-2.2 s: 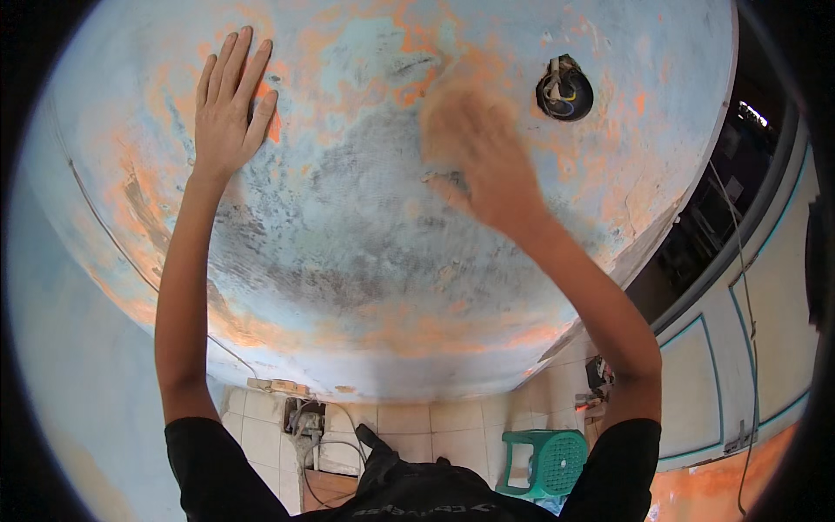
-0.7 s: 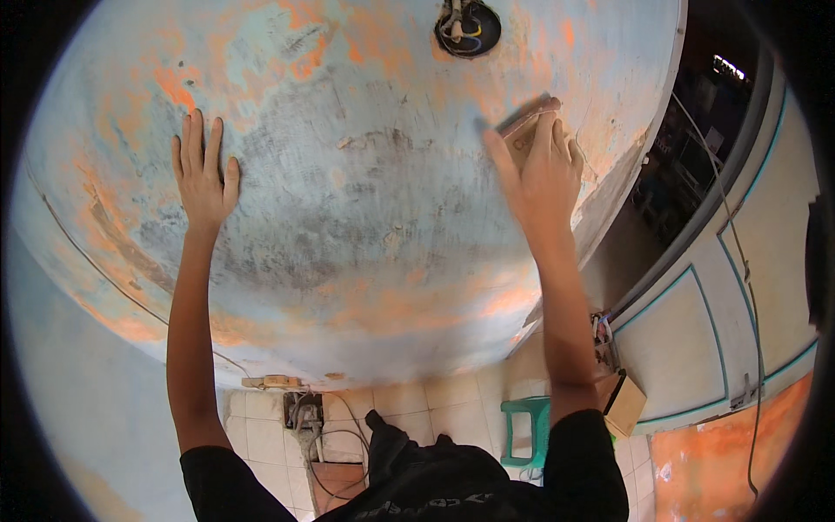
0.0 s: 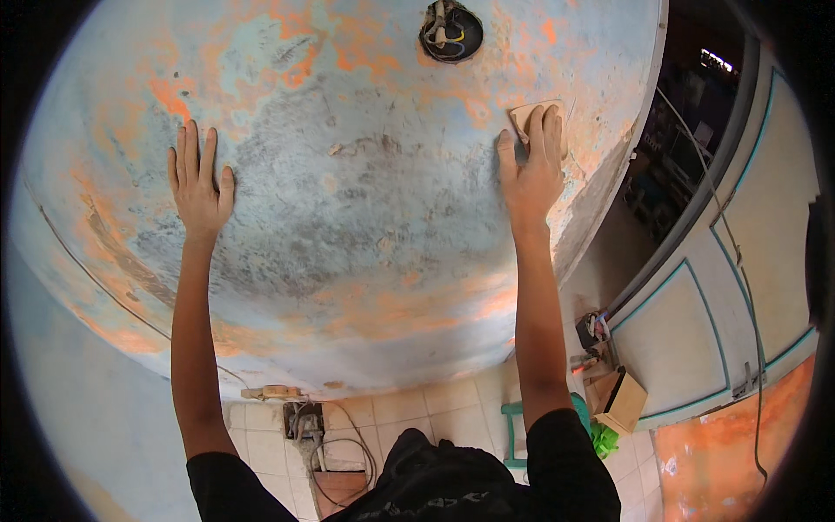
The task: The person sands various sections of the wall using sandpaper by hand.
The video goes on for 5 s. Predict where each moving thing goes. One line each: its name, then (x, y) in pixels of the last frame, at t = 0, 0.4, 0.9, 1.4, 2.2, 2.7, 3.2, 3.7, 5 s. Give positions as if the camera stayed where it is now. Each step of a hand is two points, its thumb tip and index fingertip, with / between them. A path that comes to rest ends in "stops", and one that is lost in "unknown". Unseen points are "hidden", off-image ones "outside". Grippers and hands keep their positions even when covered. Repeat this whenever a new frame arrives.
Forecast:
folded sheet of sandpaper: (536, 128) (583, 102) (601, 104) (626, 96) (617, 84) (595, 75) (510, 224) (436, 237) (256, 164)
right hand: (517, 133)/(540, 110) (576, 96)/(578, 82) (594, 100)/(607, 81) (618, 88)/(624, 73) (602, 76)/(610, 59) (573, 71)/(580, 53) (495, 240)/(484, 224) (432, 257)/(411, 242) (265, 202)/(238, 186)

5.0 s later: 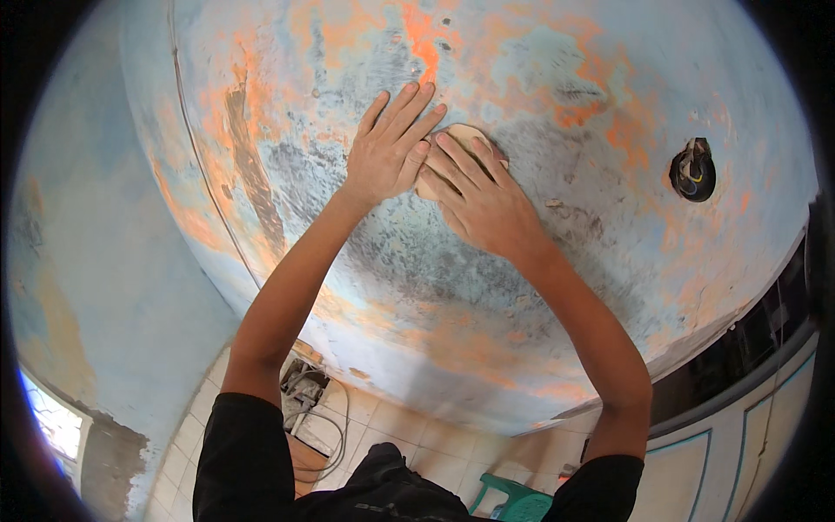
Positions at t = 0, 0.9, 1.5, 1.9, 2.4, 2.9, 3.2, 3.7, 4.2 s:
folded sheet of sandpaper: (462, 159) (463, 176) (464, 178) (461, 178) (364, 195) (294, 186) (306, 194) (246, 188) (243, 190)
left hand: (427, 137)/(443, 107) (428, 139)/(443, 105) (437, 147)/(444, 107) (435, 150)/(436, 118) (358, 243)/(342, 216) (292, 229)/(280, 203) (311, 241)/(308, 199) (268, 198)/(245, 185) (258, 195)/(246, 201)
right hand: (448, 199)/(434, 168) (451, 224)/(434, 189) (444, 222)/(430, 191) (436, 227)/(423, 197) (349, 228)/(341, 203) (285, 211)/(276, 189) (309, 231)/(302, 203) (432, 263)/(485, 250) (434, 271)/(485, 258)

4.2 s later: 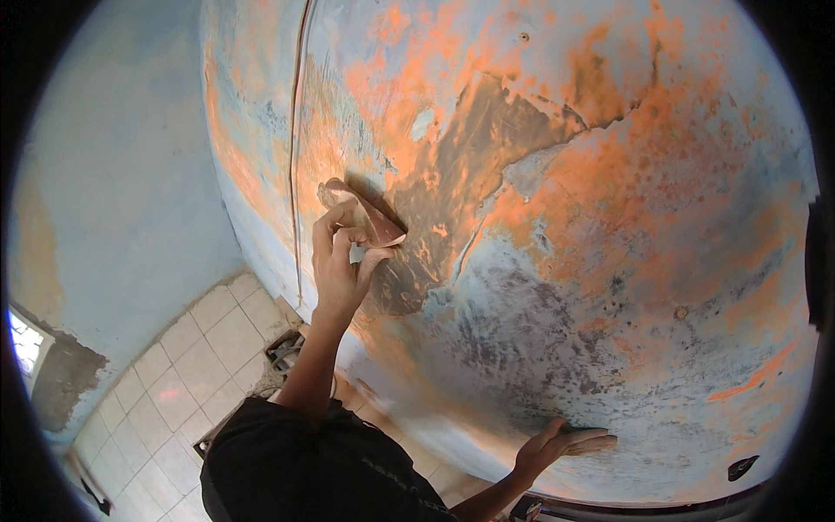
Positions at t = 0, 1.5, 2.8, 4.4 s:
folded sheet of sandpaper: (361, 215) (368, 254) (392, 249) (400, 265)
left hand: (389, 242)/(359, 234) (396, 276)/(389, 249) (411, 274)/(422, 260) (407, 295)/(431, 281)

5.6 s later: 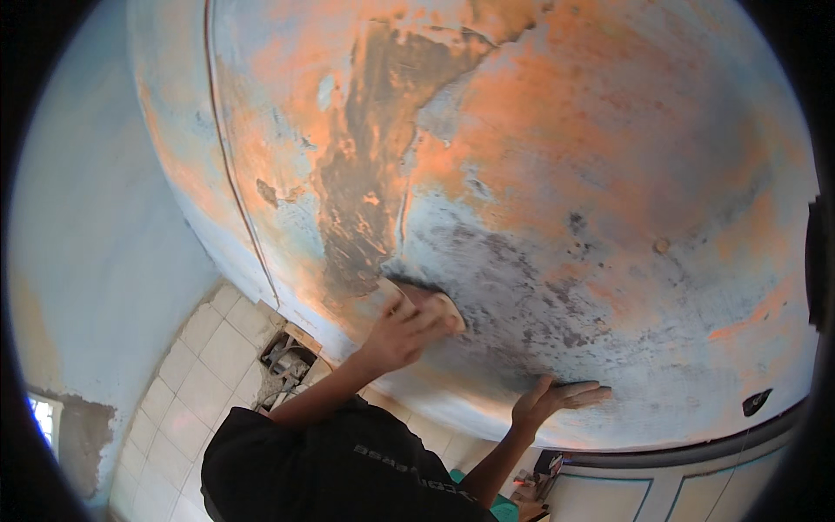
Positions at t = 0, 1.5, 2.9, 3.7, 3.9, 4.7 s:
folded sheet of sandpaper: (425, 305) (460, 352) (564, 398) (545, 430) (550, 434) (631, 434)
left hand: (420, 333)/(447, 319) (449, 374)/(459, 353) (464, 359)/(450, 328) (451, 351)/(428, 318) (457, 351)/(429, 314) (473, 353)/(442, 323)
right hand: (546, 376)/(599, 383) (423, 392)/(459, 347) (544, 395)/(564, 381) (553, 434)/(556, 428) (562, 435)/(560, 427) (633, 437)/(636, 427)

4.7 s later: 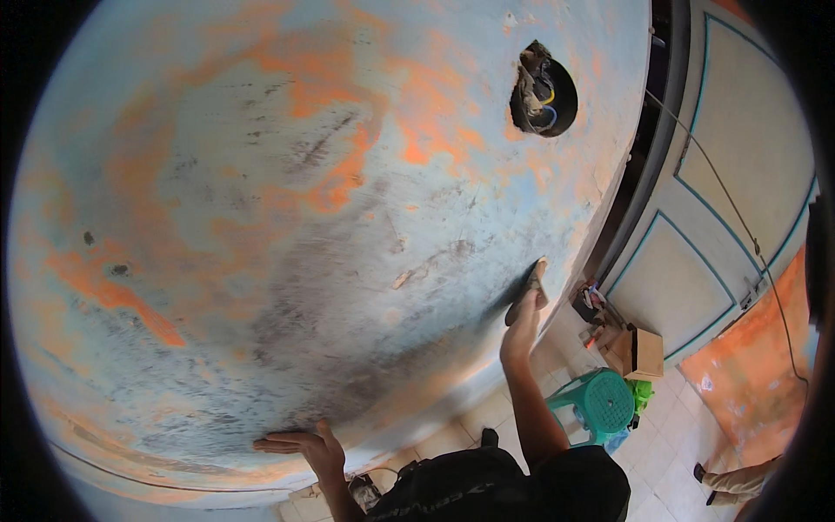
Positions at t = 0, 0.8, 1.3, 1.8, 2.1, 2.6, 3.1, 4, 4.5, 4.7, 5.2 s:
folded sheet of sandpaper: (532, 287) (419, 200) (287, 424) (258, 430) (187, 450) (145, 461) (128, 460) (115, 455) (126, 459) (108, 450) (81, 439)
left hand: (321, 419)/(270, 436) (339, 419)/(284, 429) (343, 447)/(301, 453) (288, 438)/(278, 425) (207, 453)/(186, 448) (157, 452)/(133, 447) (139, 450)/(117, 441) (129, 448)/(109, 440) (138, 452)/(118, 444) (127, 449)/(108, 440) (99, 435)/(79, 426)
right hand: (532, 290)/(532, 270) (361, 277)/(357, 194) (315, 482)/(282, 430) (302, 481)/(248, 416) (328, 458)/(292, 432) (319, 447)/(280, 416) (307, 460)/(275, 419) (300, 468)/(260, 440) (311, 457)/(268, 434) (315, 454)/(273, 431) (305, 459)/(262, 438)

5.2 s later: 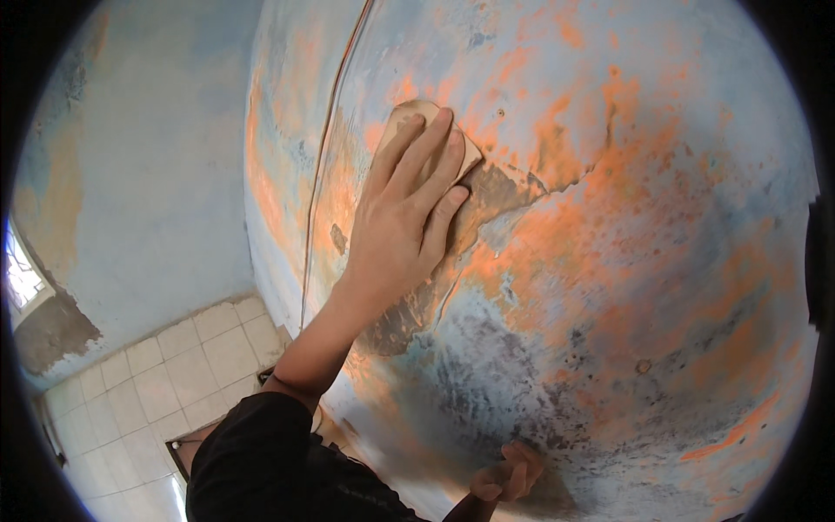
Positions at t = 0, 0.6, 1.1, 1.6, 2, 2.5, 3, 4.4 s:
folded sheet of sandpaper: (429, 144) (413, 213) (485, 417) (565, 498) (561, 515) (547, 509) outside (702, 475)
left hand: (456, 200)/(456, 149) (442, 263)/(446, 217) (489, 461)/(506, 446) (539, 517)/(560, 501) outside/(550, 517) outside/(536, 516) (514, 513)/(534, 507) (482, 421)/(494, 390)
right hand: (498, 492)/(522, 460) (494, 492)/(521, 462) (490, 469)/(504, 446) (560, 509)/(565, 506) (554, 518)/(579, 517) (529, 510)/(537, 501) outside (677, 491)/(727, 463)

